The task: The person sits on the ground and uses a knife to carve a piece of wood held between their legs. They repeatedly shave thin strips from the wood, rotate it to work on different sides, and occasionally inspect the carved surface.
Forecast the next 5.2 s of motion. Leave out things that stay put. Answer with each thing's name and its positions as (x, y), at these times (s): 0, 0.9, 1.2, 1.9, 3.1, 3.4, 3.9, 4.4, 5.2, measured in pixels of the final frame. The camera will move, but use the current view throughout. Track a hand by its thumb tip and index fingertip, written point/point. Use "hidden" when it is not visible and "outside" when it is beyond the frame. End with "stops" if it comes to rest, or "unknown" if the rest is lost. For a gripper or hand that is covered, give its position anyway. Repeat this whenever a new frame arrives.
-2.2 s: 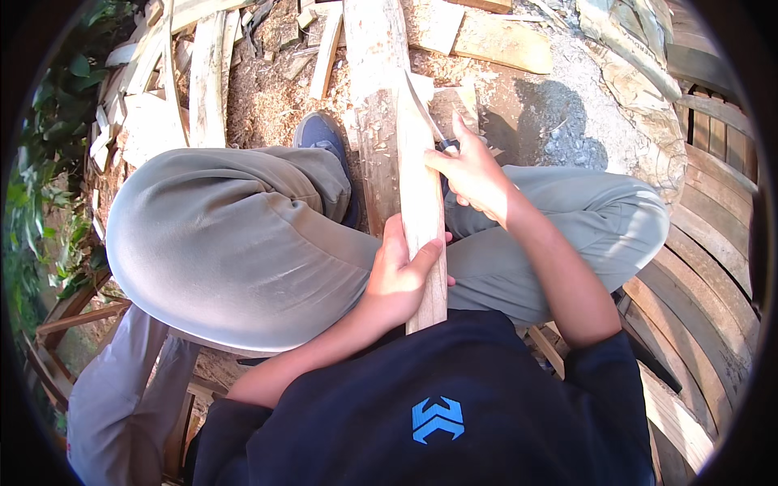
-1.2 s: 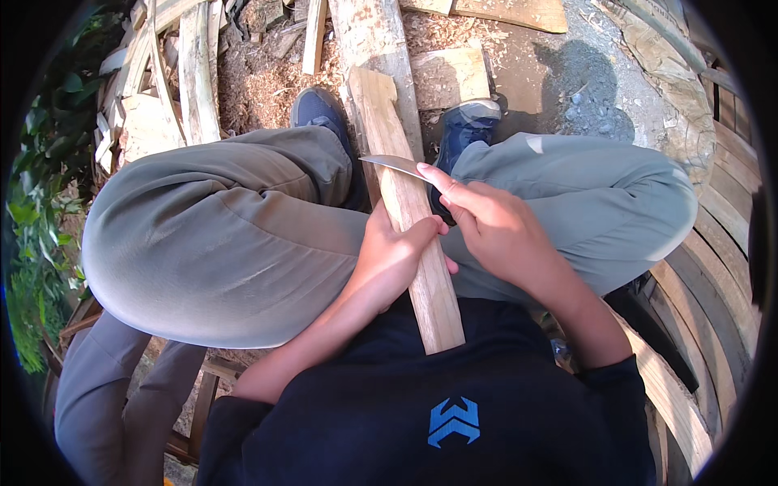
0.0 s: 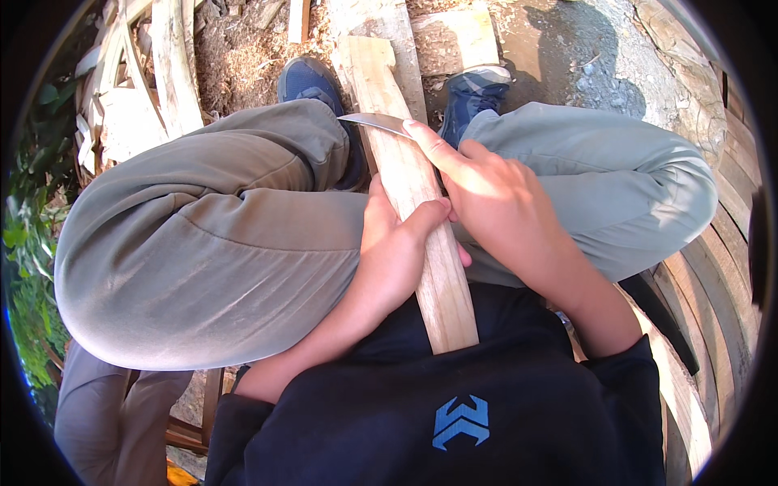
carving knife: (401, 129) (405, 88) (423, 119) (409, 98) (437, 81) (436, 129) (405, 94) (418, 101) (387, 101)
left hand: (447, 203)/(423, 174) (450, 203)/(423, 178) (450, 202)/(422, 176) (451, 199)/(423, 173) (443, 194)/(423, 171) (453, 201)/(428, 171) (455, 206)/(426, 182) (458, 206)/(429, 183) (462, 204)/(437, 183)
right hand: (452, 181)/(414, 123) (451, 124)/(418, 87) (482, 171)/(444, 120) (468, 139)/(431, 90) (455, 106)/(430, 68) (486, 174)/(454, 129) (459, 137)/(420, 92) (474, 156)/(442, 102) (448, 158)/(409, 104)

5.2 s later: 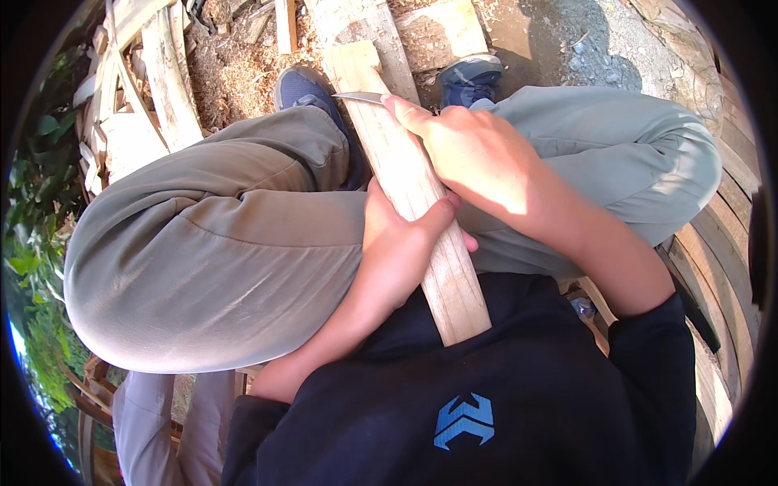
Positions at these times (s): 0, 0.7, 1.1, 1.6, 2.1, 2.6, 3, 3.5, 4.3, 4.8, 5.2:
pale carved wooden slat: (415, 191) (414, 195) (425, 209) (423, 207) (424, 206) (424, 209) (424, 210) (427, 210) (423, 207) (425, 205) (430, 208)
carving knife: (382, 100) (397, 115) (435, 139) (405, 111) (410, 110) (420, 128) (422, 133) (418, 129) (416, 130) (414, 123) (394, 97)
left hand: (464, 194)/(438, 176) (454, 200)/(446, 183) (466, 220)/(449, 197) (465, 223)/(444, 201) (467, 222)/(445, 199) (463, 222)/(441, 202) (464, 219)/(443, 197) (465, 222)/(442, 200) (463, 218)/(443, 202) (465, 219)/(443, 198) (469, 221)/(455, 201)
right hand: (447, 150)/(403, 101) (447, 168)/(430, 133) (494, 183)/(447, 132) (467, 151)/(419, 107) (469, 156)/(421, 107) (485, 174)/(440, 125) (487, 182)/(442, 132) (488, 177)/(441, 124) (484, 185)/(433, 130) (476, 168)/(429, 123) (442, 134)/(401, 99)

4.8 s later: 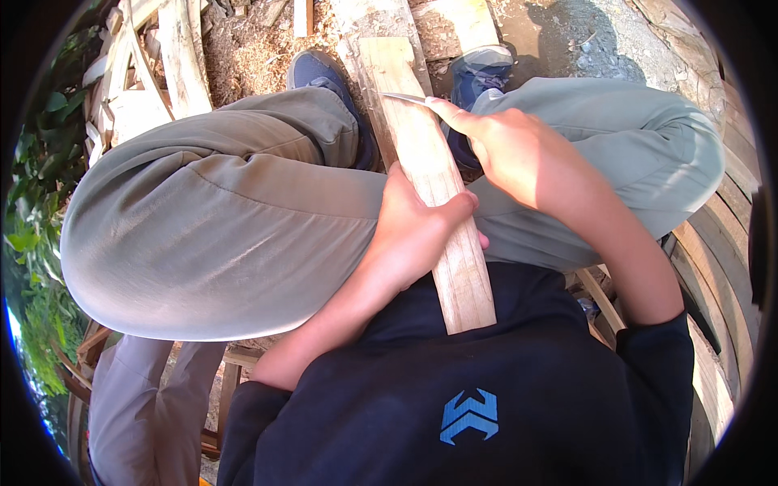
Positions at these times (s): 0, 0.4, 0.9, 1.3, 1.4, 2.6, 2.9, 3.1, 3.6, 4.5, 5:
carving knife: (425, 102) (406, 76) (412, 85) (416, 91) (412, 83) (419, 95) (399, 68) (419, 84) (417, 92) (401, 94) (404, 89)
right hand: (486, 148)/(441, 103) (453, 114)/(413, 79) (471, 120)/(421, 79) (476, 129)/(426, 88) (470, 119)/(424, 77) (481, 132)/(430, 91) (435, 89)/(396, 64) (482, 115)/(428, 81) (482, 133)/(429, 91) (454, 130)/(423, 93) (463, 121)/(413, 91)

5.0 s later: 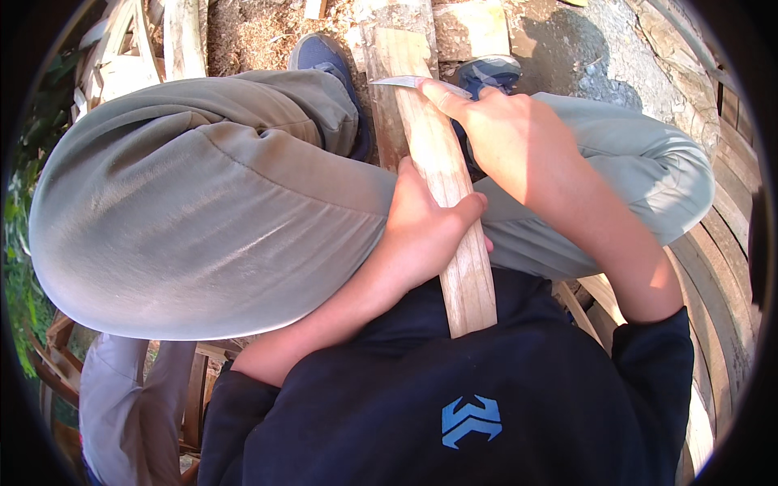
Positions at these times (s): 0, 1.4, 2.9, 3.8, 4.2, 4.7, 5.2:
carving knife: (423, 84) (481, 62) (440, 79) (466, 38) (437, 38) (430, 53) (403, 65)
left hand: (483, 195)/(453, 169) (473, 177)/(445, 156) (483, 200)/(446, 164) (484, 194)/(442, 153) (486, 197)/(445, 154) (484, 194)/(447, 159) (477, 193)/(439, 161)
right hand: (477, 125)/(432, 87) (513, 89)/(486, 58) (482, 112)/(454, 79) (489, 54)/(481, 49) (458, 38)/(460, 40) (446, 50)/(456, 54) (420, 61)/(428, 69)

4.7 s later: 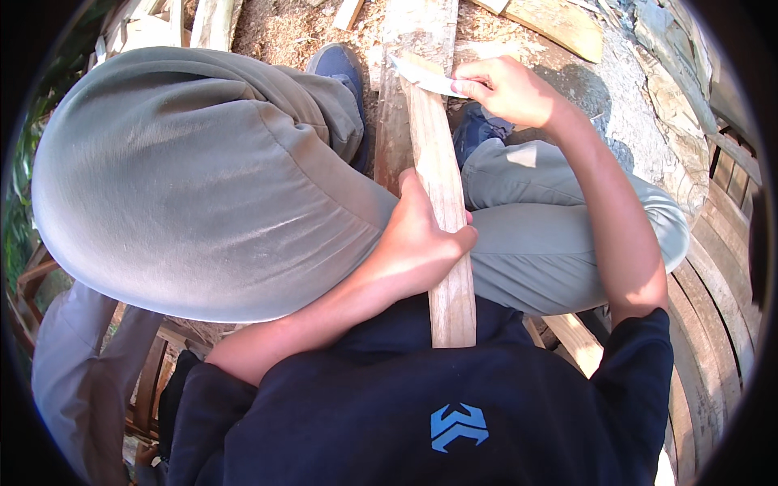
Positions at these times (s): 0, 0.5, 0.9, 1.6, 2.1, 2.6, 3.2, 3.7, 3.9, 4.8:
carving knife: (442, 85) (415, 92) (455, 57) (441, 75) (434, 73) (439, 72) (428, 65) (426, 81) (429, 67) (439, 72)
left hand: (470, 226)/(439, 188) (462, 224)/(432, 189) (459, 216)/(428, 173) (467, 219)/(444, 179) (466, 220)/(443, 179) (468, 220)/(444, 182) (468, 219)/(445, 185) (467, 220)/(444, 186) (466, 219)/(445, 183) (462, 221)/(441, 174)
right hand: (458, 85)/(466, 90) (431, 91)/(437, 100) (471, 53)/(473, 50) (455, 71)/(468, 74) (445, 68)/(462, 77) (455, 66)/(469, 71) (455, 60)/(449, 62) (453, 67)/(447, 67) (457, 59)/(454, 62) (458, 61)/(459, 68)

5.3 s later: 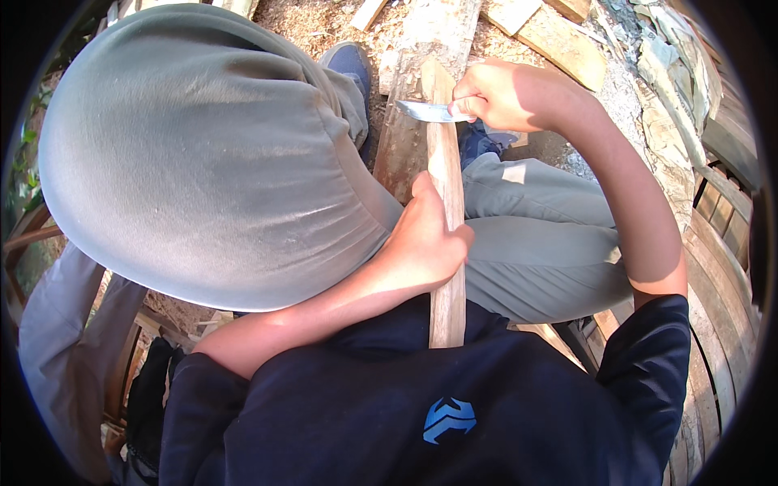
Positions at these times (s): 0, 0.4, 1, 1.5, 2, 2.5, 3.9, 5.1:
pale carved wooden slat: (447, 197) (449, 198) (450, 199) (455, 200) (467, 195) (451, 195) (438, 196) (440, 192)
carving knife: (442, 113) (464, 92) (450, 87) (463, 93) (482, 86) (464, 93) (471, 87) (463, 83)
left hand: (459, 227)/(441, 195) (459, 225)/(439, 197) (463, 226)/(442, 201) (466, 225)/(443, 199) (471, 222)/(453, 186) (467, 238)/(450, 175) (460, 252)/(424, 177) (461, 256)/(431, 170)
right hand: (467, 103)/(480, 111) (483, 83)/(484, 84) (469, 83)/(470, 85) (479, 87)/(488, 91) (498, 88)/(511, 98) (481, 95)/(487, 104) (491, 89)/(491, 96) (483, 86)/(490, 98)

